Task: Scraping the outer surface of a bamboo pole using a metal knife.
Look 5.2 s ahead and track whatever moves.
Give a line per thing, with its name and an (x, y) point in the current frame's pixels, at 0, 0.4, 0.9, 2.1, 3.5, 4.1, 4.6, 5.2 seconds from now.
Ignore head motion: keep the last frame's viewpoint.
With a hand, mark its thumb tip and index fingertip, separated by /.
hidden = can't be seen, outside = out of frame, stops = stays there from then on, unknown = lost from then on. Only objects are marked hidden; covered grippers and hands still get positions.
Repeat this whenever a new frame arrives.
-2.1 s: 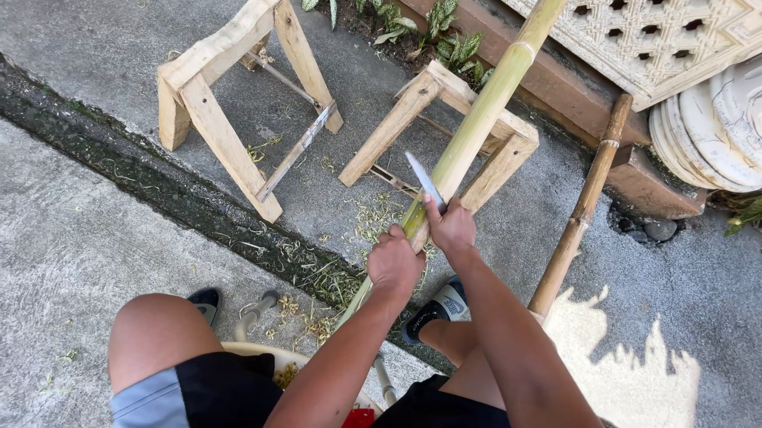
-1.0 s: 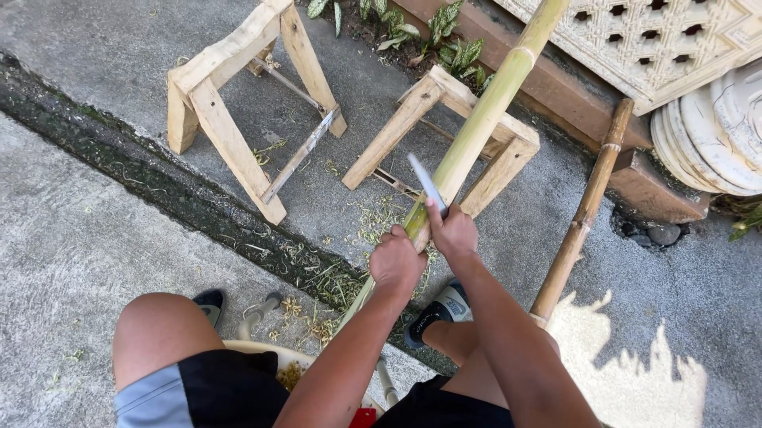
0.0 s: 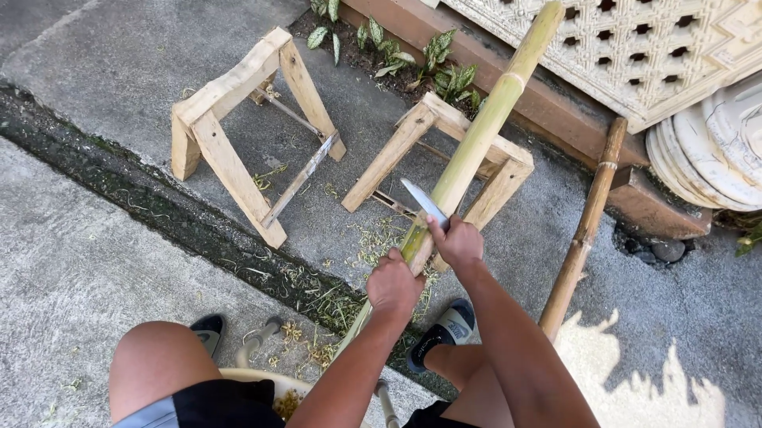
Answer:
right hand: (426, 220)/(448, 233) (426, 228)/(448, 237) (431, 212)/(439, 237) (422, 219)/(442, 240) (418, 226)/(448, 251) (424, 223)/(449, 242) (418, 219)/(445, 242) (427, 226)/(453, 241)

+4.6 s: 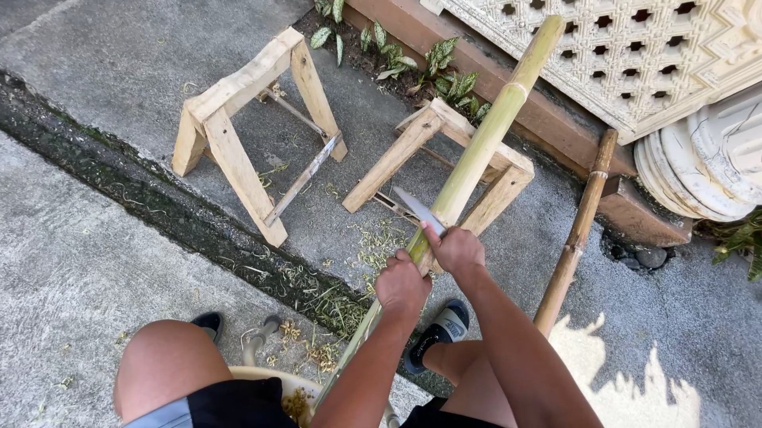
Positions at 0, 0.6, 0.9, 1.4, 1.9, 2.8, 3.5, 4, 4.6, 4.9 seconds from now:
right hand: (422, 223)/(447, 246) (431, 231)/(455, 245) (427, 234)/(456, 254) (439, 224)/(456, 247) (428, 236)/(458, 253) (427, 234)/(463, 253) (424, 232)/(459, 252) (432, 235)/(454, 254) (428, 228)/(449, 254) (434, 228)/(452, 250)

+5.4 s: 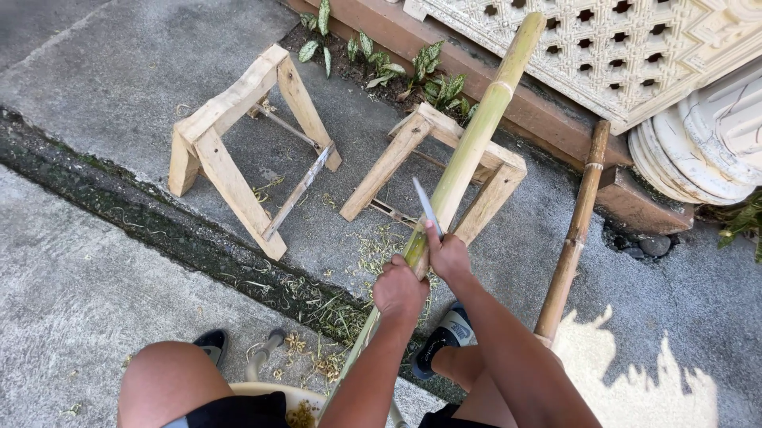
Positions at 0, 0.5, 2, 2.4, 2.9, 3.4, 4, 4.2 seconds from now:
metal knife with wooden handle: (436, 227) (431, 230) (431, 224) (432, 230) (462, 233) (483, 254) (493, 251) (496, 247)
green bamboo pole: (432, 224) (435, 223) (434, 221) (433, 222) (433, 221) (424, 230) (418, 226) (413, 225)
left hand: (422, 282)/(396, 268) (427, 282)/(395, 268) (424, 280)/(395, 268) (423, 278)/(395, 266) (425, 276)/(399, 263) (435, 233)/(417, 201) (419, 245)/(422, 206) (410, 261)/(430, 226)
right hand: (425, 227)/(438, 252) (419, 237)/(451, 255) (419, 220)/(438, 249) (422, 230)/(445, 254) (466, 217)/(444, 253) (504, 233)/(469, 241) (499, 228)/(481, 234) (498, 228)/(482, 234)

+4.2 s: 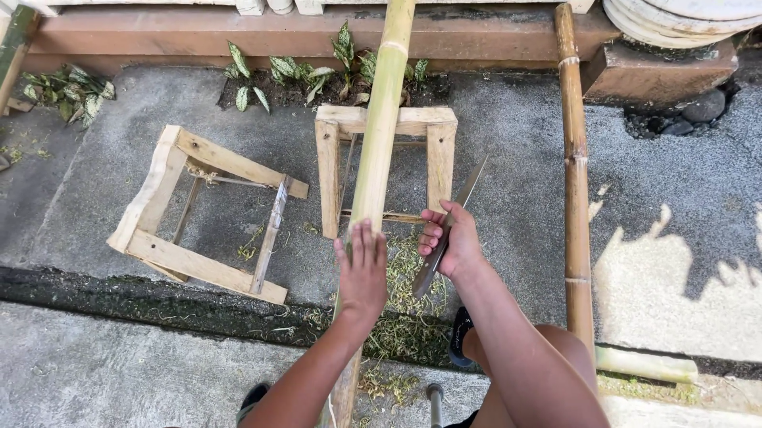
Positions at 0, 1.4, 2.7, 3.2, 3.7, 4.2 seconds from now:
metal knife with wooden handle: (450, 222) (444, 221) (382, 227) (379, 228) (377, 227) (385, 215)
green bamboo pole: (363, 235) (364, 237) (377, 220) stops
left hand: (375, 271)/(380, 228) (382, 286)/(368, 255) (394, 291)/(357, 255) (391, 290)/(357, 256) (393, 289)/(357, 256) (399, 295)/(358, 256)
right hand: (445, 202)/(429, 216) (434, 203)/(422, 216) (363, 232)/(407, 238) (361, 233)/(406, 241) (358, 229)/(403, 237) (374, 212)/(407, 224)

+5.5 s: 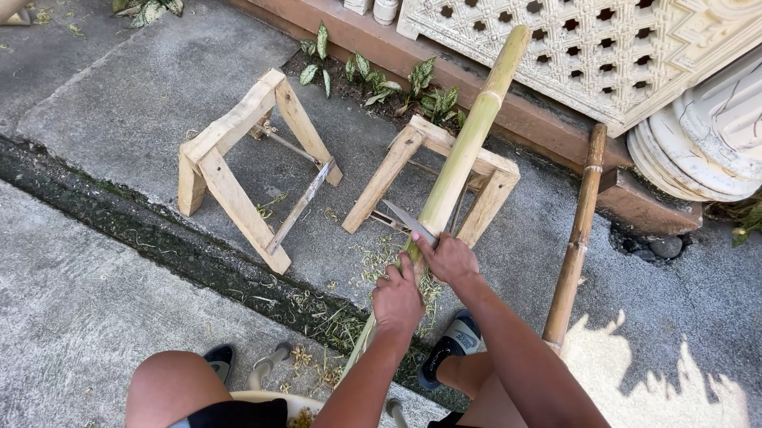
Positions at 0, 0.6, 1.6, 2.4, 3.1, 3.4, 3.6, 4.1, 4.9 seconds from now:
metal knife with wooden handle: (426, 237) (426, 236) (465, 292) (517, 280) (488, 274) (479, 274) (462, 275) (446, 265) (437, 281)
green bamboo pole: (426, 231) (428, 230) (418, 228) (406, 233) (406, 233) (415, 236) (426, 248) (423, 258) (412, 239)
left hand: (414, 295)/(397, 253) (414, 298)/(397, 252) (417, 275)/(392, 243) (395, 345)/(399, 348) (325, 366)/(316, 347) (390, 336)/(375, 318) (394, 346)/(388, 333) (390, 348)/(383, 331) (394, 350)/(366, 331)
right hand: (414, 235)/(440, 252) (412, 233)/(439, 251) (476, 261)/(450, 265) (521, 262)/(504, 254) (486, 254)/(473, 250) (477, 258)/(462, 254) (457, 259)/(443, 258) (448, 246)/(437, 251) (440, 260)/(427, 264)

